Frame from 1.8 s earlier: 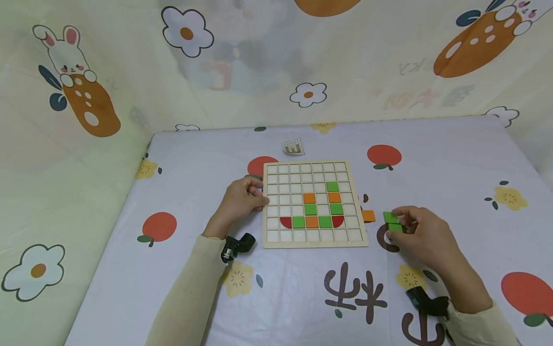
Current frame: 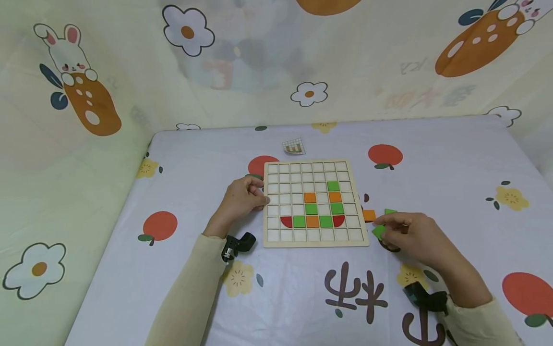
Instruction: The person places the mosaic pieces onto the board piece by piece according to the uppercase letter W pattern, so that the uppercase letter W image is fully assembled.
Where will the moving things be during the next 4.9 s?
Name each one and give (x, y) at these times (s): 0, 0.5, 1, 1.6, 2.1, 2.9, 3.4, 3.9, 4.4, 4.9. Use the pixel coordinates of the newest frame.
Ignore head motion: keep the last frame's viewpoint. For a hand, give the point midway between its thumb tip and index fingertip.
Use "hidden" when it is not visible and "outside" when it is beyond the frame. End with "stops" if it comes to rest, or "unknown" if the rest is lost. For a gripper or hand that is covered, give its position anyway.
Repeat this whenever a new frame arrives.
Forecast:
green square mosaic tile: (379, 231) (375, 233) (362, 222) (337, 214) (327, 210) (313, 207) (302, 205) (294, 204) (288, 205) (285, 207)
right hand: (383, 229) (381, 234) (368, 224) (344, 215) (334, 211) (320, 207) (309, 206) (300, 205) (295, 207) (293, 209)

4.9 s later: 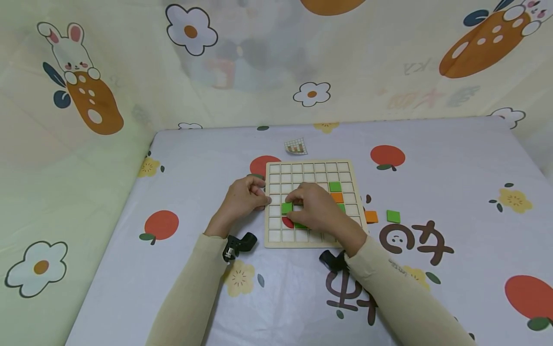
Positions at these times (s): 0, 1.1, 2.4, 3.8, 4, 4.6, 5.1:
right hand: (295, 209) (294, 209) (294, 208) (308, 200) (319, 198) (362, 199) (372, 208)

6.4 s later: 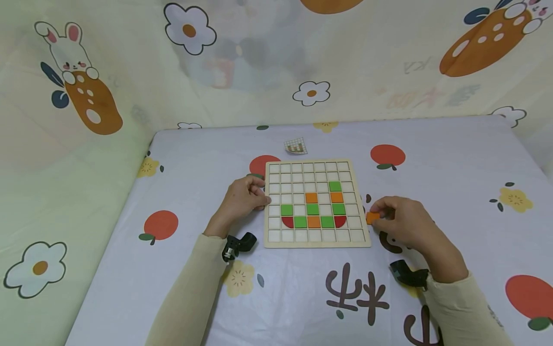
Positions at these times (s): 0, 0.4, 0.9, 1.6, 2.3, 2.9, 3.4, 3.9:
orange square mosaic tile: (372, 217) (371, 215) (368, 214) (361, 209) (334, 198) (313, 197) (302, 195) (292, 194)
right hand: (376, 217) (377, 212) (373, 214) (367, 211) (340, 199) (322, 198) (309, 196) (300, 195)

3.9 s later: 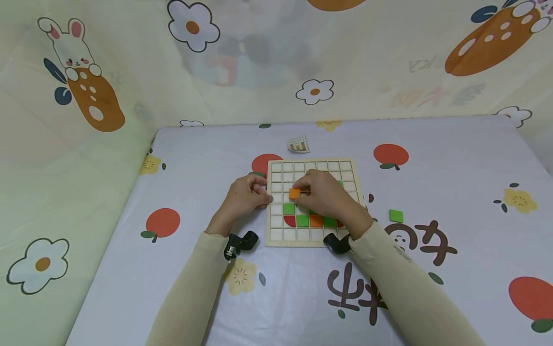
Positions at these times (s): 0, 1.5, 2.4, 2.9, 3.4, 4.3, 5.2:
right hand: (302, 194) (296, 196) (296, 196) (296, 196) (296, 196) (321, 190) (383, 199)

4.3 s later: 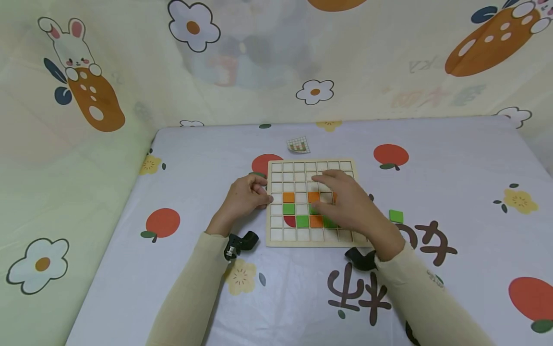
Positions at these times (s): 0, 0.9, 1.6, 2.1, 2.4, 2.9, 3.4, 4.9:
green square mosaic tile: (396, 215) hidden (396, 216) (396, 217) (394, 219) (384, 220) (376, 217) (376, 221)
right hand: (321, 191) (383, 199) (399, 212) (398, 218) (397, 220) (390, 215) (383, 212) (379, 219)

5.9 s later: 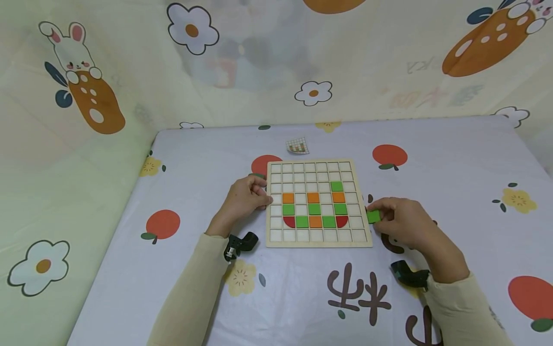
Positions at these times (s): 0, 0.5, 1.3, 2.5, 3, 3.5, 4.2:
green square mosaic tile: (374, 216) (375, 213) (334, 188) (290, 181) (289, 184) stops
right hand: (377, 216) (379, 215) (339, 191) (297, 184) stops

